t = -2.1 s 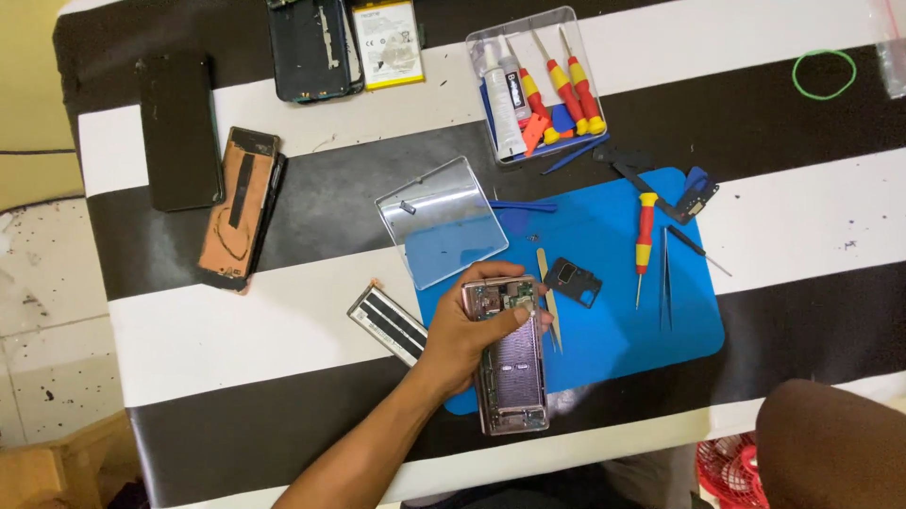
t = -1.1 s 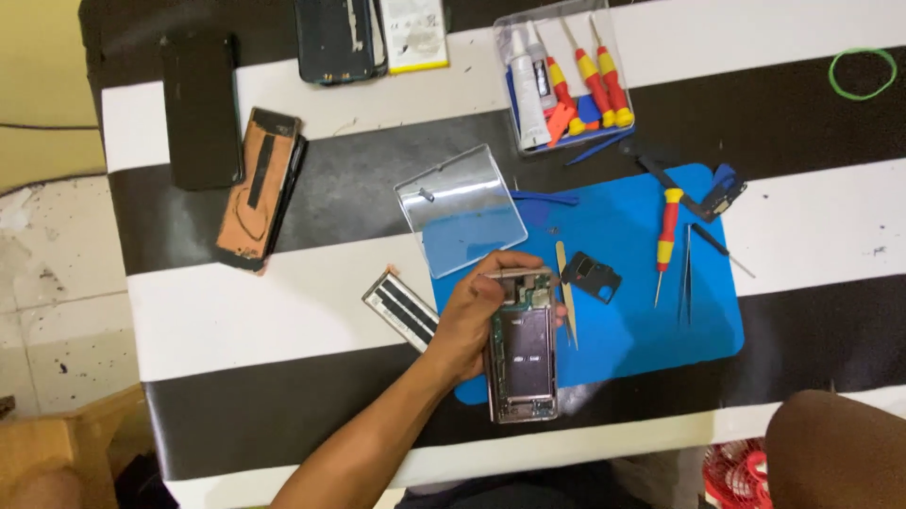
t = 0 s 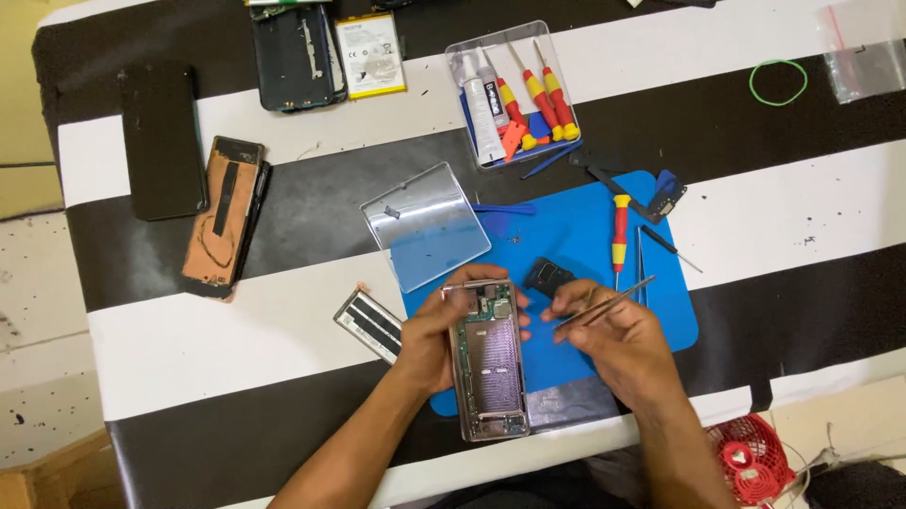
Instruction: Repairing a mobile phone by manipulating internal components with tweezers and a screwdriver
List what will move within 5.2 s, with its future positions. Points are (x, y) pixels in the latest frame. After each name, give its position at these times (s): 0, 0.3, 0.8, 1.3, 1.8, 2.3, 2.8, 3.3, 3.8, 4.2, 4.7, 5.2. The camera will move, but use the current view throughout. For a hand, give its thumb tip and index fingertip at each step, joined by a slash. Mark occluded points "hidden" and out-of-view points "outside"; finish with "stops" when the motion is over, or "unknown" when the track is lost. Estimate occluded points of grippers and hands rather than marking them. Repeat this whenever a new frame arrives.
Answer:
silver tweezers: (606, 303) (577, 268) (552, 291) (548, 294) (559, 276) (590, 335) (587, 340) (604, 334) (591, 297) (623, 320) (582, 350) (558, 358)
left hand: (461, 282)/(508, 272) (512, 320)/(517, 276) (503, 314)/(497, 280) (504, 322)/(499, 295) (482, 323)/(511, 286) (498, 300)/(511, 273) (511, 307)/(517, 274) (514, 312)/(520, 276) (469, 303)/(522, 283) (468, 304)/(521, 281) (456, 302)/(498, 282) (457, 310)/(496, 282)
right hand: (567, 332)/(587, 331) (547, 307)/(577, 262) (532, 307)/(524, 286) (522, 312)/(512, 290) (550, 293)/(519, 275) (540, 343)/(548, 329) (541, 321)/(544, 325) (561, 330)/(568, 324) (563, 305)/(573, 283) (583, 315)/(603, 314) (548, 343)/(566, 340) (520, 339)/(518, 328)

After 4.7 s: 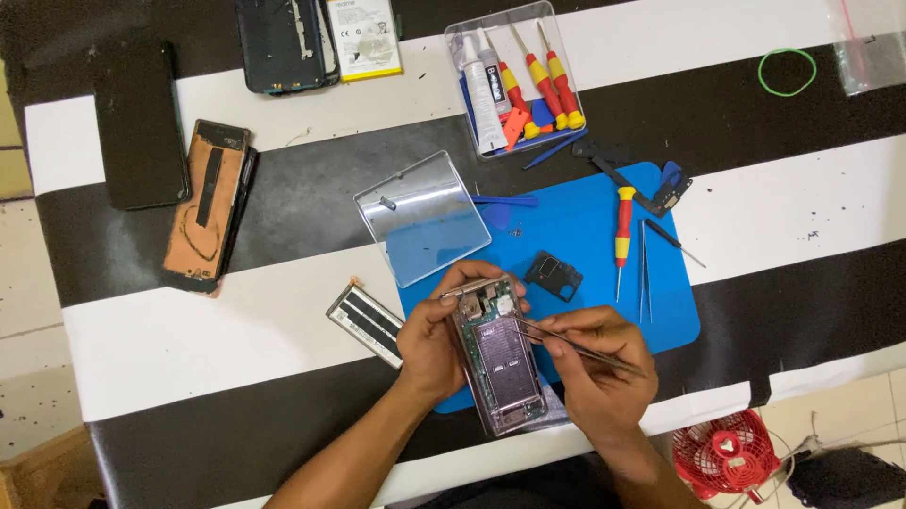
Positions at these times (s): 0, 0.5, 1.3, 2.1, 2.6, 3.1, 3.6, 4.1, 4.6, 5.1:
silver tweezers: (585, 349) (561, 359) (615, 337) (589, 307) stops
small black screwdriver: (672, 242) (672, 242) (672, 242) (672, 242) (661, 231) (665, 231) (646, 250) (622, 275) (587, 310) (554, 319)
red and yellow screwdriver: (623, 238) (623, 238) (623, 238) (624, 235) (602, 232) stops
silver tweezers: (644, 269) (644, 269) (644, 269) (644, 269) (644, 269) (644, 269) (642, 265) (626, 268) stops
left hand: (454, 300)/(497, 278) (455, 308)/(495, 279) (455, 302)/(492, 277) (445, 297)/(488, 261) (447, 292)/(488, 270) (449, 292)/(489, 270) (449, 284)/(488, 265) (450, 294)/(494, 276) (503, 309)/(494, 278) (504, 303)/(494, 275)
right hand: (549, 341)/(568, 338) (521, 338)/(518, 326) (607, 317)/(595, 328) (616, 265)/(641, 258) (668, 229)/(676, 227) (678, 226)/(676, 216) (656, 269)/(649, 237) (662, 272)/(681, 214) (567, 317)/(602, 301) (544, 328)/(575, 325)

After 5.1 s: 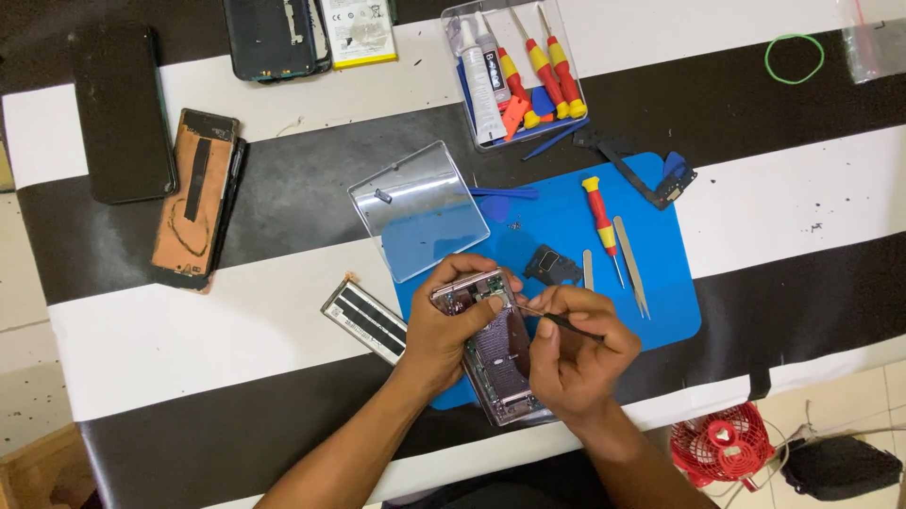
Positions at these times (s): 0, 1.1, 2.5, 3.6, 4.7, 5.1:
small black screwdriver: (558, 320) (540, 338) hidden (527, 313) (529, 343) (531, 323)
left hand: (504, 300)/(494, 271) (484, 291)/(481, 265) (453, 282)/(481, 268) (457, 281)/(483, 267) (461, 284)/(486, 275) (466, 289)/(490, 272)
right hand: (545, 325)/(578, 324) (529, 338)/(533, 326) (495, 347)/(497, 337) (513, 308)/(517, 307) (506, 339)/(519, 332) (509, 323)/(518, 317)

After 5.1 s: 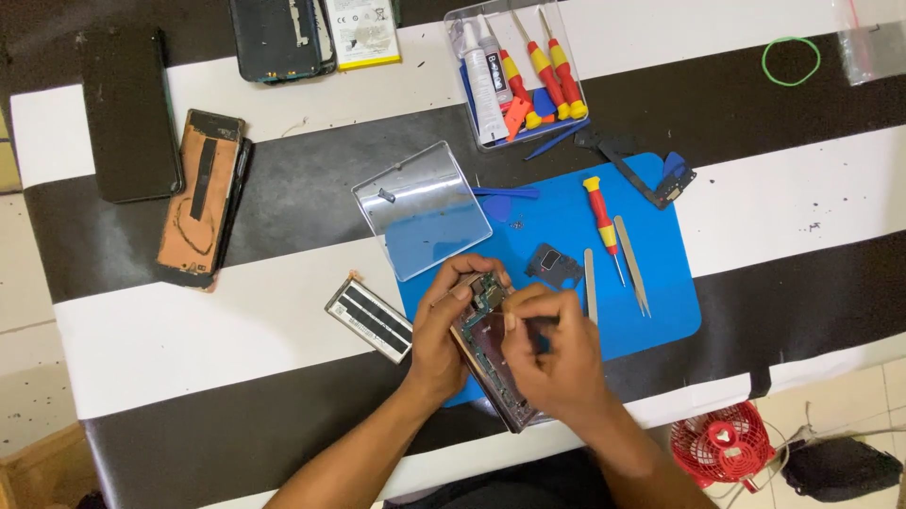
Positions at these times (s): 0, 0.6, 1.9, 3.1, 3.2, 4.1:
opened pink phone chassis: (494, 349) (493, 349) (486, 329) (486, 334) (487, 332) (488, 324)
small black screwdriver: (532, 320) (528, 333) (481, 383) (527, 380) (524, 384) (539, 371)
left hand: (468, 288)/(491, 271) (480, 303)/(495, 270) (453, 302)/(456, 266) (453, 301)/(458, 264) (453, 300)/(458, 264) (476, 324)/(461, 254)
right hand: (510, 321)/(519, 315) (508, 329)/(519, 322) (483, 401)/(475, 389) (536, 394)/(543, 385) (527, 395)/(534, 389) (528, 376)/(535, 367)

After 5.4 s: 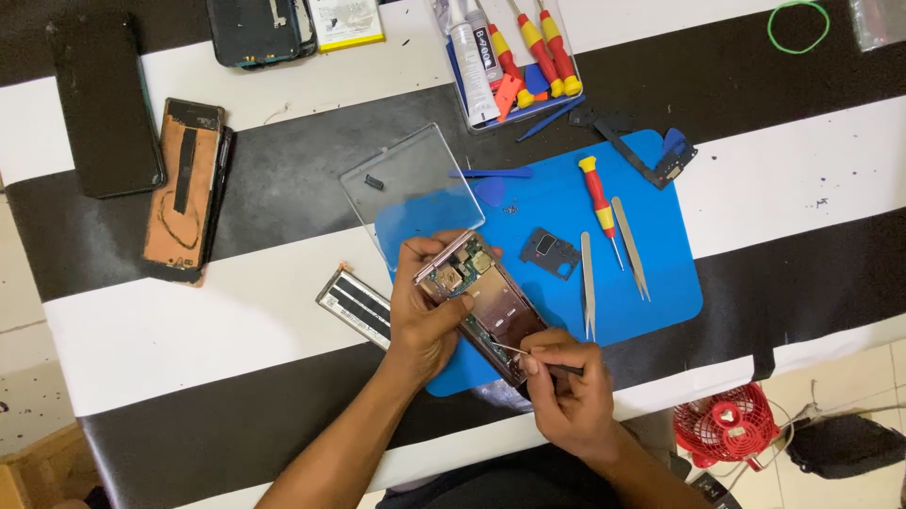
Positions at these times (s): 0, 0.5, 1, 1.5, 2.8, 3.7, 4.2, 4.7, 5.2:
opened pink phone chassis: (486, 308) (493, 300) (496, 303) (496, 305) (503, 314) (487, 325) stops
small black screwdriver: (541, 358) (545, 354) (566, 349) hidden (561, 260) (575, 265) (596, 273) (568, 296) (544, 300)
left hand: (473, 302)/(442, 255) (486, 307)/(462, 225) (489, 304)/(462, 241) (486, 306)/(466, 251) (483, 290)/(469, 261) (484, 283)/(458, 254) (484, 283)/(462, 252) (486, 280)/(468, 252) (486, 278)/(472, 255)
right hand: (531, 365)/(540, 354) (533, 360)/(543, 352) (555, 358)/(564, 349) (530, 296)/(549, 280) (515, 273)/(548, 265) (544, 267)/(572, 267) (584, 270)/(602, 274) (547, 287)/(555, 291) (533, 287)/(533, 298)

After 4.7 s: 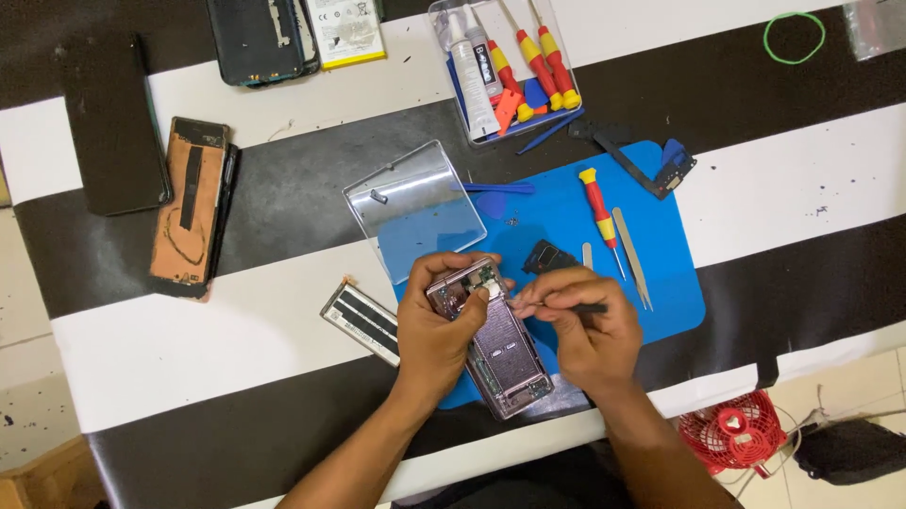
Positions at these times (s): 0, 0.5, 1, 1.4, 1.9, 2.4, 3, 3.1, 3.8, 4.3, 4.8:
small black screwdriver: (569, 308) (545, 312) hidden hidden hidden hidden hidden hidden (549, 303) (549, 301) (562, 297)
right hand: (548, 300)/(557, 303) (535, 299)/(534, 311) (535, 308)/(512, 325) (532, 302)/(508, 324) (545, 307)/(517, 325) (540, 284)/(520, 318) (529, 335)/(512, 334) (542, 319)/(520, 323) (521, 299)/(526, 296) (519, 297)/(525, 291) (533, 290)/(540, 286)

